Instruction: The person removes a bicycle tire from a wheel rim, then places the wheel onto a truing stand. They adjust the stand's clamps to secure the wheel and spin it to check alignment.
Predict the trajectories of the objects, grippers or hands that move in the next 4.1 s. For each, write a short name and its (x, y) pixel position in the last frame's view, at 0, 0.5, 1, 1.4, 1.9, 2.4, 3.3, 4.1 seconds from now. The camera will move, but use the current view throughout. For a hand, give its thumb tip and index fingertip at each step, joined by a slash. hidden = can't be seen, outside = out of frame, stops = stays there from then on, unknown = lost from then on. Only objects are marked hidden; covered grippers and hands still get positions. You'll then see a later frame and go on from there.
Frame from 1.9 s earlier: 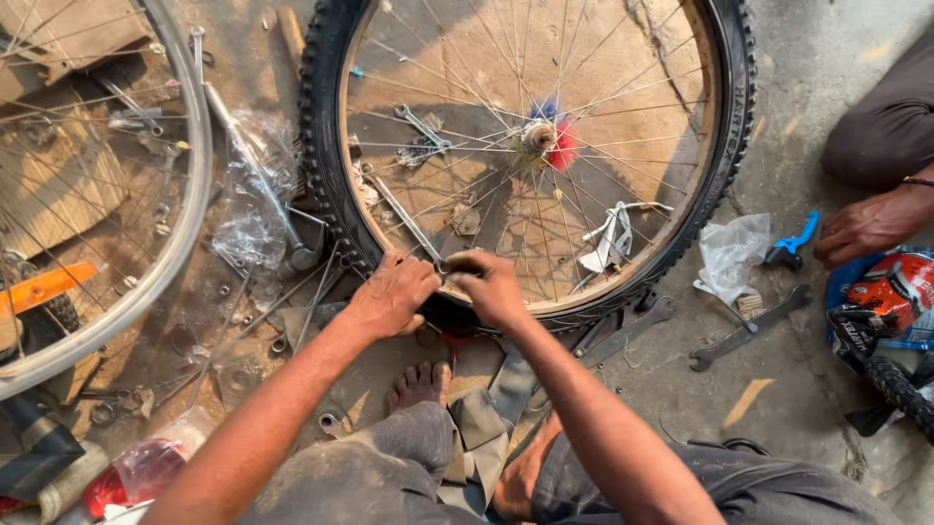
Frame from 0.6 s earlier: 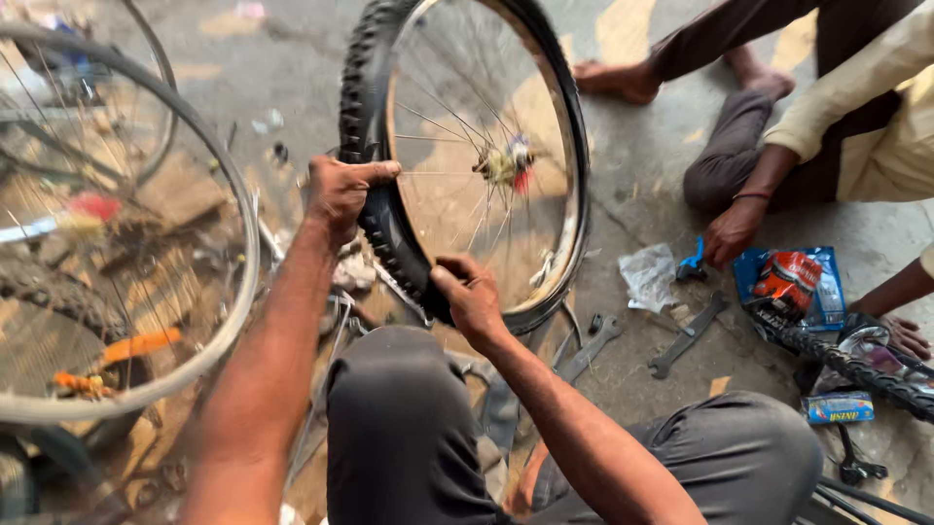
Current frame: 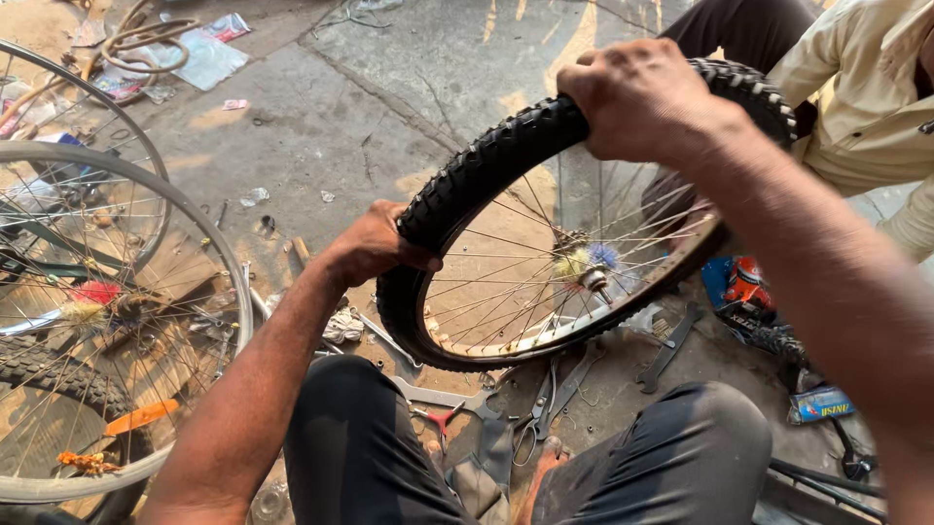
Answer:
bicycle wheel with black knobby tire: (581, 251) (599, 288) (503, 291) (515, 287) (503, 277) (473, 282) (507, 233) (527, 207)
left hand: (433, 266)/(428, 243) (510, 236)/(494, 183) (437, 214)/(428, 149) (454, 236)/(462, 198) (424, 240)/(423, 174) (459, 229)/(448, 193) (316, 180)/(275, 134) (452, 182)/(435, 137)
right hand: (582, 117)/(580, 99) (591, 212)/(566, 162) (534, 221)/(542, 135) (575, 208)/(584, 161) (568, 193)/(583, 129) (535, 227)/(513, 179) (712, 140)/(731, 87) (498, 158)/(521, 103)

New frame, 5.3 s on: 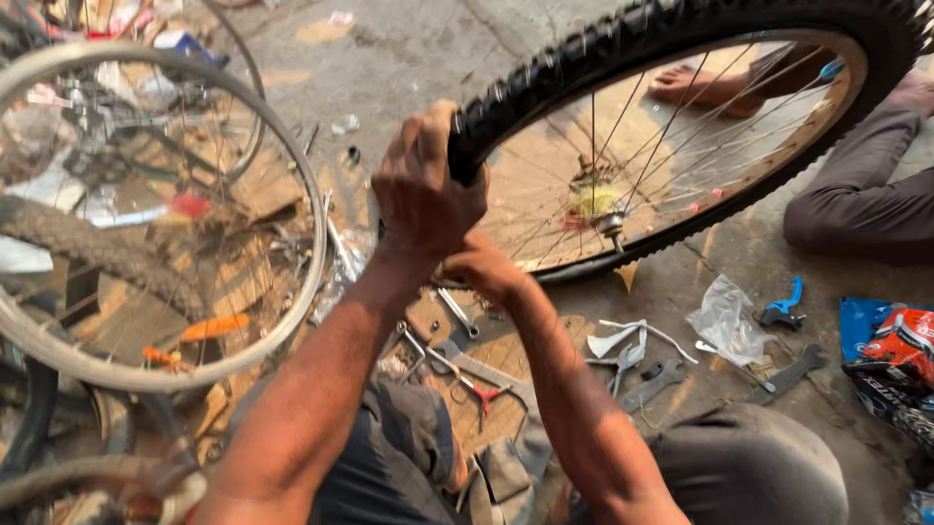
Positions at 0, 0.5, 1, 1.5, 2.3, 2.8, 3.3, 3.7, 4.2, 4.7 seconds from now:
bicycle wheel with black knobby tire: (598, 193) (599, 184) (618, 203) (659, 218) (694, 197) (674, 206) (664, 219) (659, 202) (660, 209) (673, 197)
left hand: (472, 140)/(451, 96) (475, 165)/(448, 110) (509, 213)/(505, 139) (544, 168)/(505, 80) (560, 186)/(548, 138) (594, 186)/(561, 95) (540, 165)/(520, 118) (518, 166)/(489, 111) (523, 221)/(528, 174) (586, 178)/(554, 104)
right hand: (439, 274)/(437, 275) (449, 236)/(449, 215) (450, 255)/(434, 236) (524, 170)/(514, 158) (528, 217)/(513, 197) (545, 188)/(533, 197) (488, 254)/(488, 230) (482, 231)/(485, 208) (460, 238)/(465, 236) (503, 241)/(524, 219)

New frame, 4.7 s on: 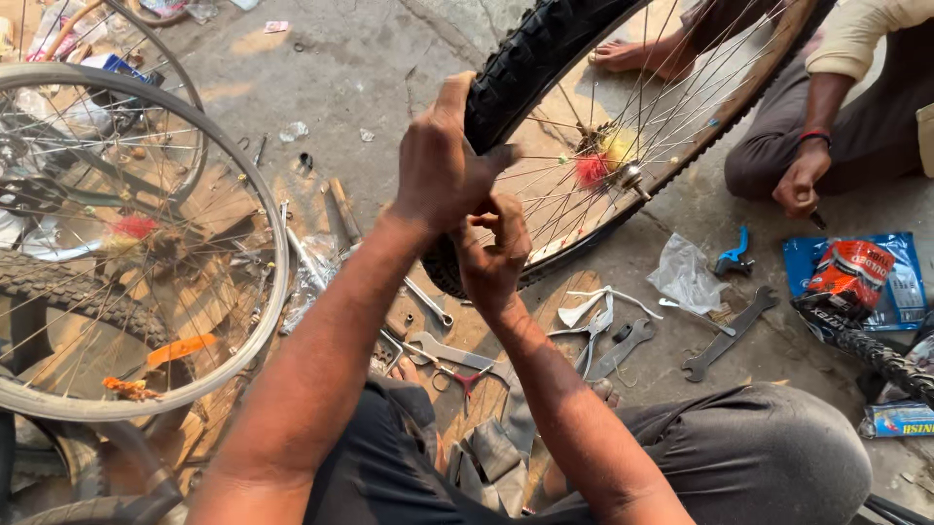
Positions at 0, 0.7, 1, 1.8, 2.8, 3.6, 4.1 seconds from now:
bicycle wheel with black knobby tire: (609, 155) (611, 153) (593, 144) (625, 155) (638, 174) (669, 162) (631, 166)
left hand: (525, 146)/(485, 78) (522, 163)/(464, 55) (483, 155)/(447, 112) (497, 133)/(474, 58) (495, 171)/(455, 115) (502, 182)/(484, 160) (544, 147)/(510, 67)
right hand: (457, 219)/(475, 196) (473, 209)/(465, 192) (476, 184)/(456, 173) (467, 214)/(478, 202) (448, 240)/(443, 224) (467, 204)/(465, 186) (430, 234)/(437, 216)

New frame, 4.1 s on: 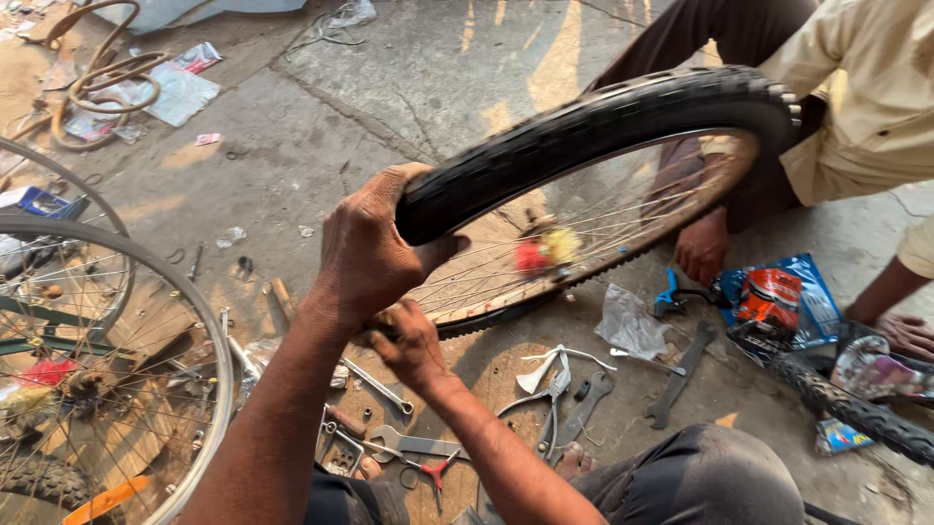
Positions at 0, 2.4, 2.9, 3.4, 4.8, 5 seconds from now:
bicycle wheel with black knobby tire: (546, 245) (526, 263) (509, 264) (490, 264) (508, 254) (509, 249)
small thin metal tool: (382, 448) (382, 448) (382, 448) (383, 449) (372, 295) (369, 292)
left hand: (458, 247)/(415, 182) (372, 271)/(333, 258) unknown

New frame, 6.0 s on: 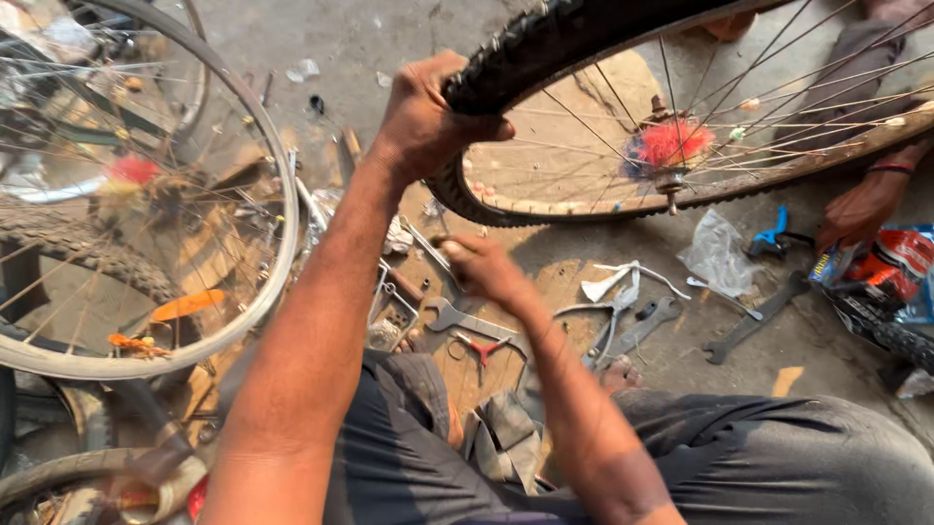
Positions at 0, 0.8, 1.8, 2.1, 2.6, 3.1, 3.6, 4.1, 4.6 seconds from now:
bicycle wheel with black knobby tire: (668, 143) (673, 148) (696, 168) (694, 161) (716, 139) (690, 127) (694, 136) (701, 130) (696, 114)
small thin metal tool: (441, 242) (468, 194) (502, 183) (490, 182) (493, 207) (496, 226) (499, 202) (483, 212) (498, 282)
left hand: (508, 134)/(483, 103) (507, 110)/(478, 114) (521, 128)/(480, 127) (501, 123)/(474, 124) (543, 106)/(500, 109) (514, 103)/(479, 113) (524, 119)/(489, 125) (545, 92)/(503, 109) (546, 100)/(499, 105)
right hand: (444, 253)/(432, 242) (473, 214)/(471, 221) (511, 213)/(502, 213) (511, 198)/(500, 199) (397, 211)/(392, 212) (499, 252)/(507, 256) (526, 210)/(517, 215) (466, 224)/(468, 234) (493, 295)/(500, 290)

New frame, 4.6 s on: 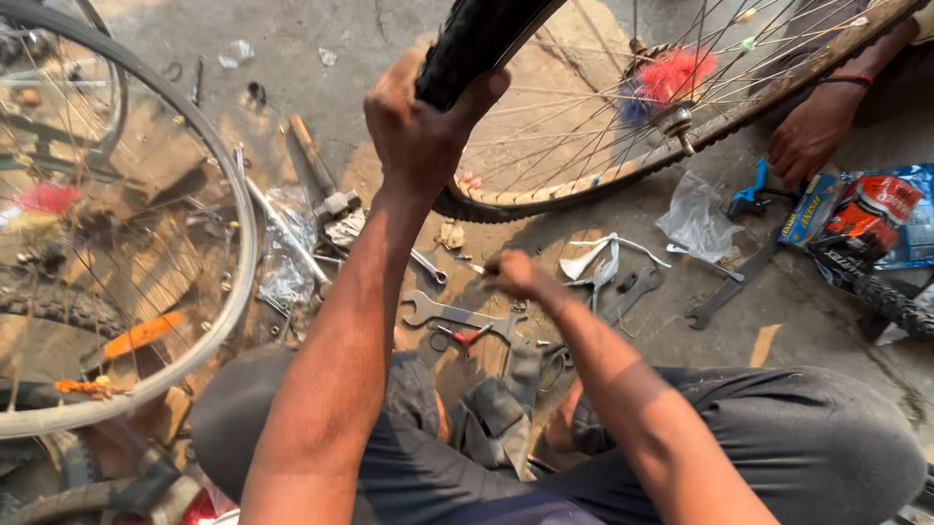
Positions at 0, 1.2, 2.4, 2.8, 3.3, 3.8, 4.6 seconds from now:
bicycle wheel with black knobby tire: (665, 85) (690, 99) (673, 119) (680, 98) (676, 104) (552, 149) (670, 46)
small thin metal tool: (474, 267) hidden (463, 332) stops
left hand: (498, 80)/(447, 88) (542, 81)/(474, 96) (539, 90)/(510, 112) (539, 99)/(489, 64) (520, 120)/(470, 83) (378, 71)/(302, 16) (500, 215)/(464, 196)
right hand: (471, 280)/(478, 272) (457, 222)/(461, 230) (538, 299)/(550, 290) (494, 266)/(493, 262) (461, 269)/(467, 265) (499, 230)/(508, 230) (505, 203)/(488, 197)

